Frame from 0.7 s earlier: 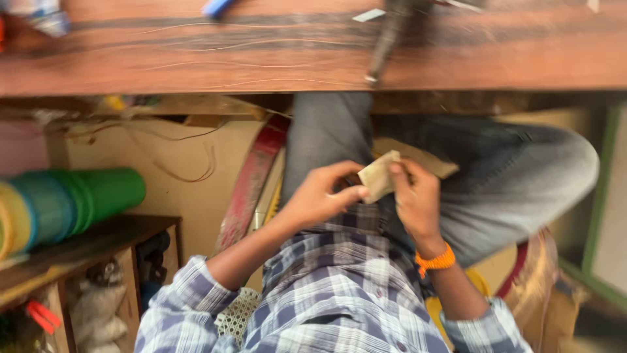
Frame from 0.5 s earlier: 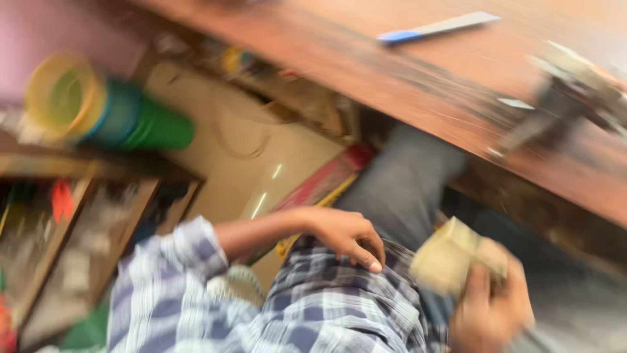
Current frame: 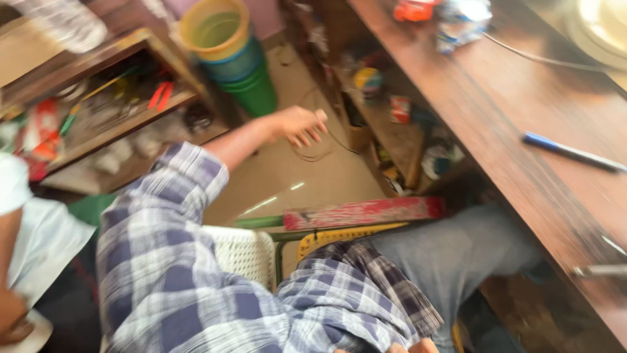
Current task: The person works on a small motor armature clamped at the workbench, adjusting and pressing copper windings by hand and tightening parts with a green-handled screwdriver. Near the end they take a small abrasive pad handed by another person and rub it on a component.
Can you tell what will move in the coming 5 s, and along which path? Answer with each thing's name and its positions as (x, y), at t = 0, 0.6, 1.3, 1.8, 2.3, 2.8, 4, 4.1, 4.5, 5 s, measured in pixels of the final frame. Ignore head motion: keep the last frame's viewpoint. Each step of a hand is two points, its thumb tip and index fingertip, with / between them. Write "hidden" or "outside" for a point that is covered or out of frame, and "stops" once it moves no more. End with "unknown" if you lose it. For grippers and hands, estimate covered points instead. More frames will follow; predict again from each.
motor armature with copper windings and shaft: (609, 271) (609, 271) (609, 271) (609, 271) (609, 271) (609, 271) outside outside outside outside
left hand: (334, 116)/(331, 133) (279, 153)/(278, 144) (372, 157)/(363, 160) (359, 336)/(372, 342) outside outside outside outside outside outside
right hand: (357, 342)/(348, 324) (352, 330)/(344, 318) (363, 336)/(355, 326) (422, 299)/(419, 291) unknown

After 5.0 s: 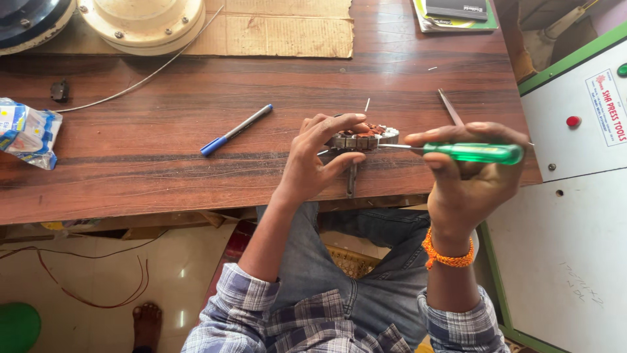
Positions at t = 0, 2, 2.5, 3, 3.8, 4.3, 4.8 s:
motor armature with copper windings and shaft: (361, 139) (359, 142) (364, 141) (370, 141) (371, 144) (371, 143) (342, 160)
green-handled screwdriver: (456, 152) (433, 131) hidden hidden (429, 176) (417, 181) hidden
left hand: (366, 159)/(362, 113) (367, 151)/(370, 129) unknown
right hand: (432, 147)/(476, 132) (411, 140)/(423, 129) unknown

